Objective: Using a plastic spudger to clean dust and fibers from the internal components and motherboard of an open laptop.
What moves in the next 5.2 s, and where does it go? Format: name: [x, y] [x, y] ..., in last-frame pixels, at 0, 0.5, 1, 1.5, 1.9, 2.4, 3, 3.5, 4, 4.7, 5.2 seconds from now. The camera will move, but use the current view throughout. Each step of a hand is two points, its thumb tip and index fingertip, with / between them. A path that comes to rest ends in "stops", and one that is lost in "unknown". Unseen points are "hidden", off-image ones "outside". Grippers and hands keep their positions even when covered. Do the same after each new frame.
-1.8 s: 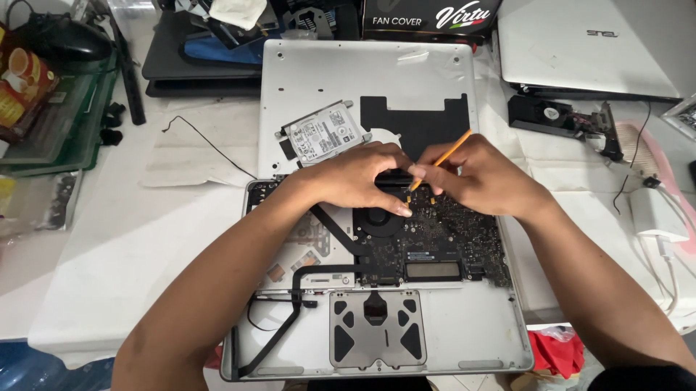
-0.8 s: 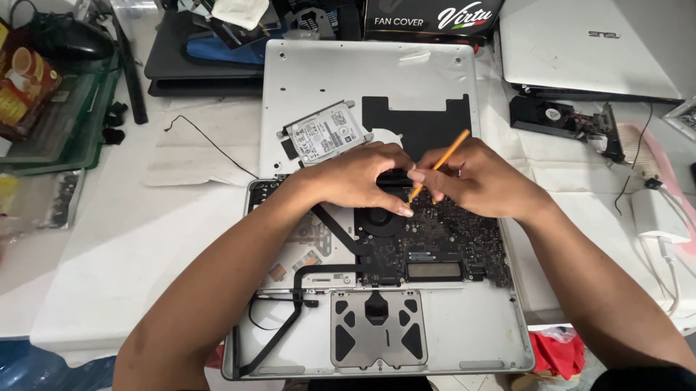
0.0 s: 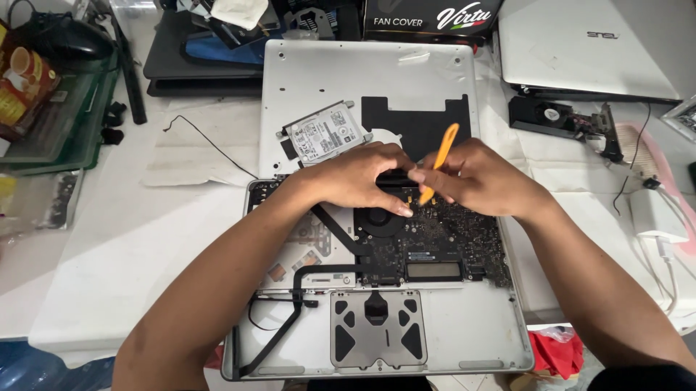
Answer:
right hand: [414, 176]/[419, 199] [416, 181]/[421, 202] [424, 169]/[419, 192] [418, 167]/[414, 184] [417, 170]/[414, 184] [413, 182]/[408, 195] [417, 184]/[411, 199] [415, 168]/[410, 178] [410, 179]/[401, 188] stops

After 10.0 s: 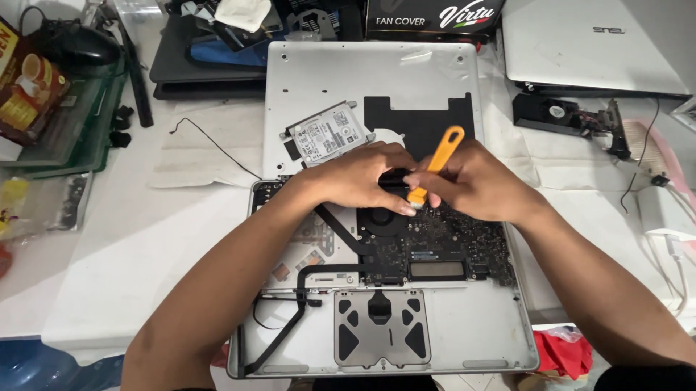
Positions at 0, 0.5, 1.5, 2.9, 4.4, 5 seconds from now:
orange plastic cleaning brush: [437, 165] [441, 160] [453, 142] [441, 165] [441, 162] [445, 159]
right hand: [409, 178]/[405, 190] [413, 172]/[407, 187] [426, 152]/[426, 167] [421, 185]/[416, 191] [414, 171]/[417, 192] [419, 169]/[426, 197]

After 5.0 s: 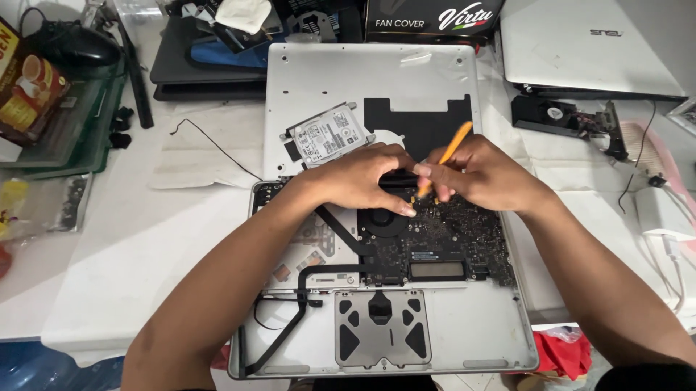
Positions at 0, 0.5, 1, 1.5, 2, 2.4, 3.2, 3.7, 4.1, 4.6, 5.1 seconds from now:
right hand: [419, 170]/[426, 198] [414, 178]/[414, 202] [419, 188]/[421, 209] [420, 174]/[417, 185] [423, 178]/[420, 198] [424, 186]/[424, 206] [428, 178]/[425, 192] [428, 164]/[429, 178] [426, 167]/[429, 185] [422, 163]/[432, 180] [422, 182]/[420, 197]

